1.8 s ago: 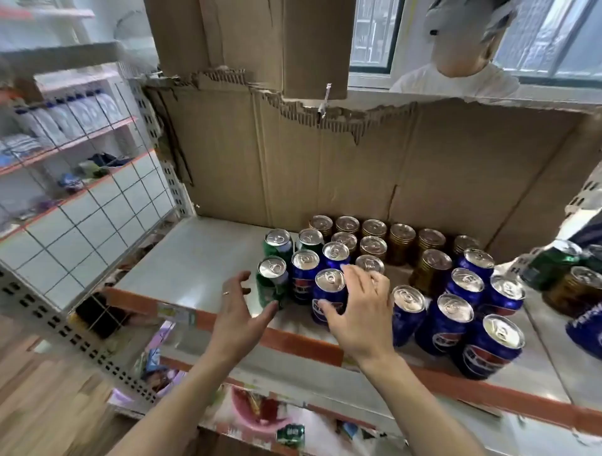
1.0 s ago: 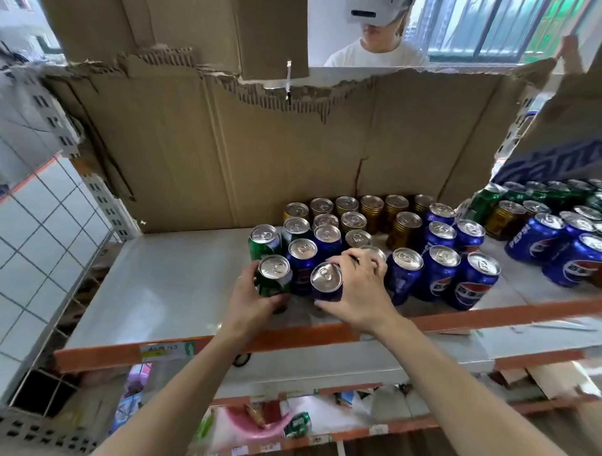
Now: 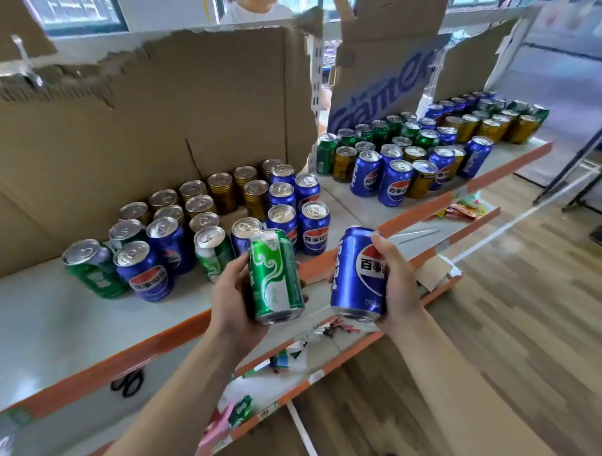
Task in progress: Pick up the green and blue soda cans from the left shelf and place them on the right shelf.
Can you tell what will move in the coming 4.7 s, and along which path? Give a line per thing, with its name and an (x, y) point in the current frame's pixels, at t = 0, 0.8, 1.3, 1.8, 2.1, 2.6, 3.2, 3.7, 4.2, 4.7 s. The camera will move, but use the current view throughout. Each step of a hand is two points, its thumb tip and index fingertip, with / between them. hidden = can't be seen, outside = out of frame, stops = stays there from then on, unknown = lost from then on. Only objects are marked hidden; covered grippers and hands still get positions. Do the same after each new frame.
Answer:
green soda can: (275, 276) (474, 228) (459, 188) (384, 180) (380, 189) (387, 191) stops
blue Pepsi can: (360, 274) (544, 233) (506, 195) (446, 171) (452, 173) (492, 164) (550, 145) (542, 131) (518, 132) (517, 133)
left hand: (249, 255)/(278, 254) (468, 194)/(474, 211) (472, 161)/(454, 173) (398, 171)/(370, 170) (395, 189)/(367, 177) (445, 165)/(406, 160) (546, 145)/(520, 128) (541, 127)/(515, 117) (527, 126)/(499, 120) (510, 125)/(500, 112)
right hand: (366, 241)/(343, 254) (570, 200)/(534, 210) (523, 163)/(492, 177) (458, 130)/(426, 157) (460, 139)/(437, 156) (499, 141)/(483, 144) (556, 134)/(552, 123) (545, 124)/(551, 112) (522, 130)/(524, 115) (553, 107)/(550, 101)

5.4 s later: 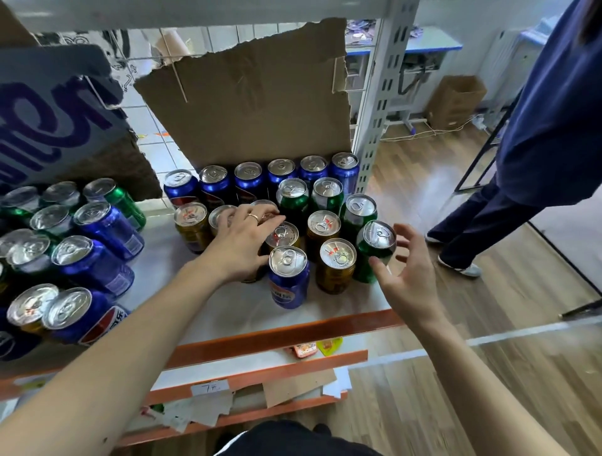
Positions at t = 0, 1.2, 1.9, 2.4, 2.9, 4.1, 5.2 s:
gold Red Bull can: (282, 239) (219, 177) (205, 248) (70, 307) outside outside outside
green soda can: (374, 250) (376, 249) (337, 222) (206, 262) outside outside outside
left hand: (275, 252)/(283, 209) (185, 141)/(238, 162) (177, 213)/(222, 217) (32, 264)/(116, 260) outside outside outside
right hand: (370, 260)/(393, 227) (361, 266)/(374, 237) (351, 190)/(319, 195) (196, 226)/(175, 237) outside outside outside

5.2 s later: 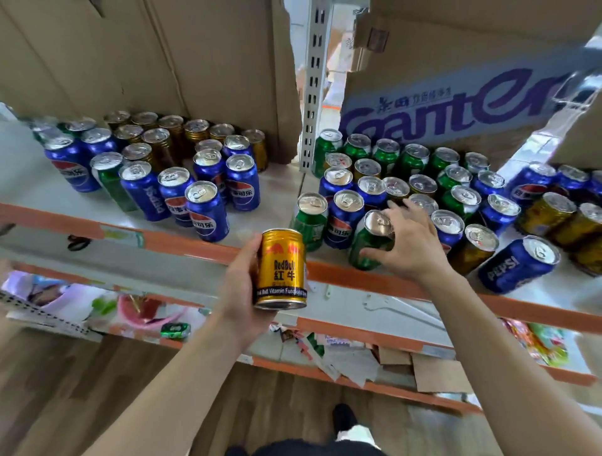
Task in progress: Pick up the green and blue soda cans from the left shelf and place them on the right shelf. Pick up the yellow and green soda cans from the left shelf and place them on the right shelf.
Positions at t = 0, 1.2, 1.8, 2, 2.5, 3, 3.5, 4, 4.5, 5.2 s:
gold Red Bull can: (280, 269) (112, 150) (149, 114) (161, 115) (181, 146) (157, 133) stops
blue Pepsi can: (71, 164) (71, 164) (71, 164) (71, 164) (71, 164) (71, 164) (71, 164) (75, 162) (13, 146) (82, 148)
green soda can: (115, 181) (115, 181) (115, 181) (115, 181) (115, 181) (115, 181) (115, 181) (113, 178) (84, 154) (167, 185)
left hand: (266, 234)/(296, 246) (125, 144)/(117, 124) (168, 116)/(151, 94) (176, 120)/(165, 100) (188, 151)/(187, 128) (146, 130)/(146, 100) (43, 130)/(52, 123) (74, 170)/(67, 139) outside/(32, 131) (68, 100)/(92, 127)
right hand: (361, 249)/(385, 205) (175, 152)/(185, 115) (183, 136)/(193, 109) (188, 135)/(198, 106) (180, 139)/(195, 109) (143, 142)/(153, 107) (88, 135)/(99, 104) (71, 170)/(121, 149) (43, 153)/(82, 130) (165, 137)/(152, 142)

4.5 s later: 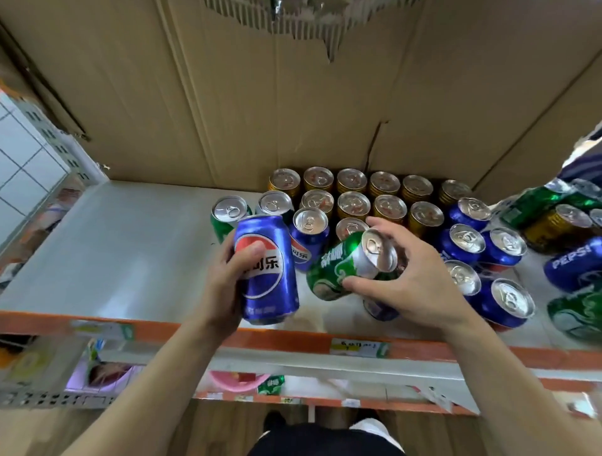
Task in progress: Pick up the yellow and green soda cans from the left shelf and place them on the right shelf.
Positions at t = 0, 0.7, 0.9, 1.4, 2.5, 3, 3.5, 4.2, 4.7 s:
blue Pepsi can: (266, 270) (459, 291) (596, 339) outside outside outside outside outside outside
green soda can: (350, 265) (589, 333) outside outside outside outside outside outside outside
left hand: (274, 262)/(274, 241) (465, 232)/(485, 264) outside outside outside outside outside outside outside
right hand: (343, 287)/(358, 236) outside/(556, 273) outside outside outside outside (569, 248)/(569, 222) outside outside

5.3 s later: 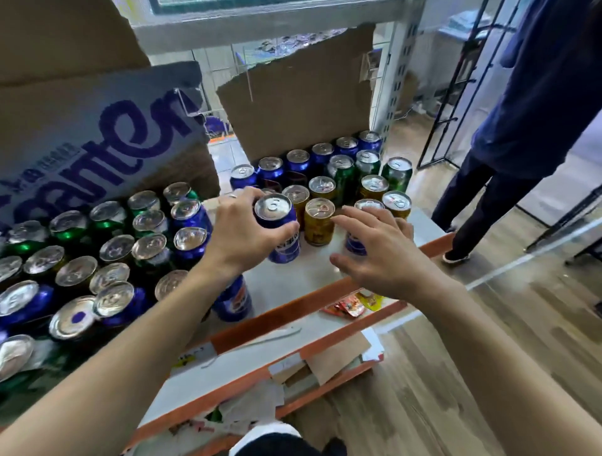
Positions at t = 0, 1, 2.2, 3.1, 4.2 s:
blue Pepsi can: (277, 228) (293, 237) (292, 231) stops
gold Red Bull can: (322, 190) (322, 190) (333, 150) (302, 155) outside
green soda can: (397, 175) (397, 175) (396, 174) (362, 145) (62, 299)
left hand: (297, 223)/(269, 200) (323, 196)/(306, 173) (346, 139)/(322, 137) (288, 117)/(306, 136) outside
right hand: (328, 252)/(329, 208) (348, 206)/(357, 177) (392, 185)/(394, 162) (372, 109)/(339, 128) (27, 257)/(37, 267)

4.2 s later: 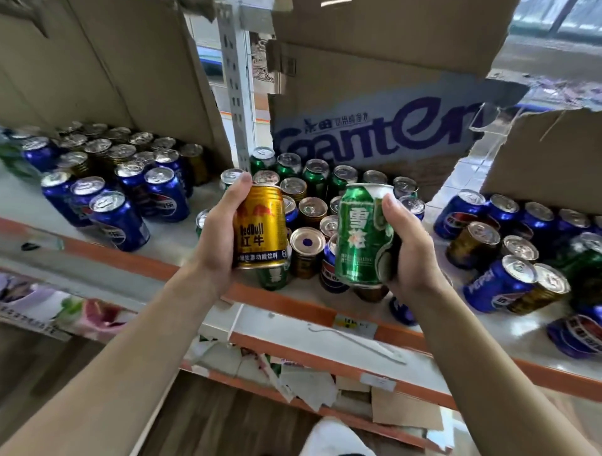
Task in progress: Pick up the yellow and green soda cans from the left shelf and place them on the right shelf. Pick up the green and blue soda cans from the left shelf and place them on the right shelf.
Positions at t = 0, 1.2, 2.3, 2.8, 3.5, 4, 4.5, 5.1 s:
gold Red Bull can: (260, 227) (342, 189) (103, 150) (65, 136) (99, 170) (94, 168) (94, 168) hidden
green soda can: (364, 235) (437, 234) hidden hidden hidden hidden hidden hidden
dented green soda can: hidden hidden (7, 149) (7, 149) (7, 149) (7, 149) (7, 149) outside
blue Pepsi can: (42, 155) (42, 155) (42, 155) (42, 155) (42, 155) (41, 158) (39, 160) (2, 140)
left hand: (252, 175)/(284, 192) (346, 149)/(362, 169) (110, 132)/(100, 125) (68, 121)/(65, 112) (106, 166)/(95, 158) (49, 146)/(49, 145) outside outside
right hand: (381, 196)/(352, 201) (424, 236)/(439, 216) (137, 153)/(156, 128) (99, 154)/(114, 126) (91, 153)/(111, 131) (50, 150)/(73, 128) (11, 159)/(41, 131) outside/(12, 111)

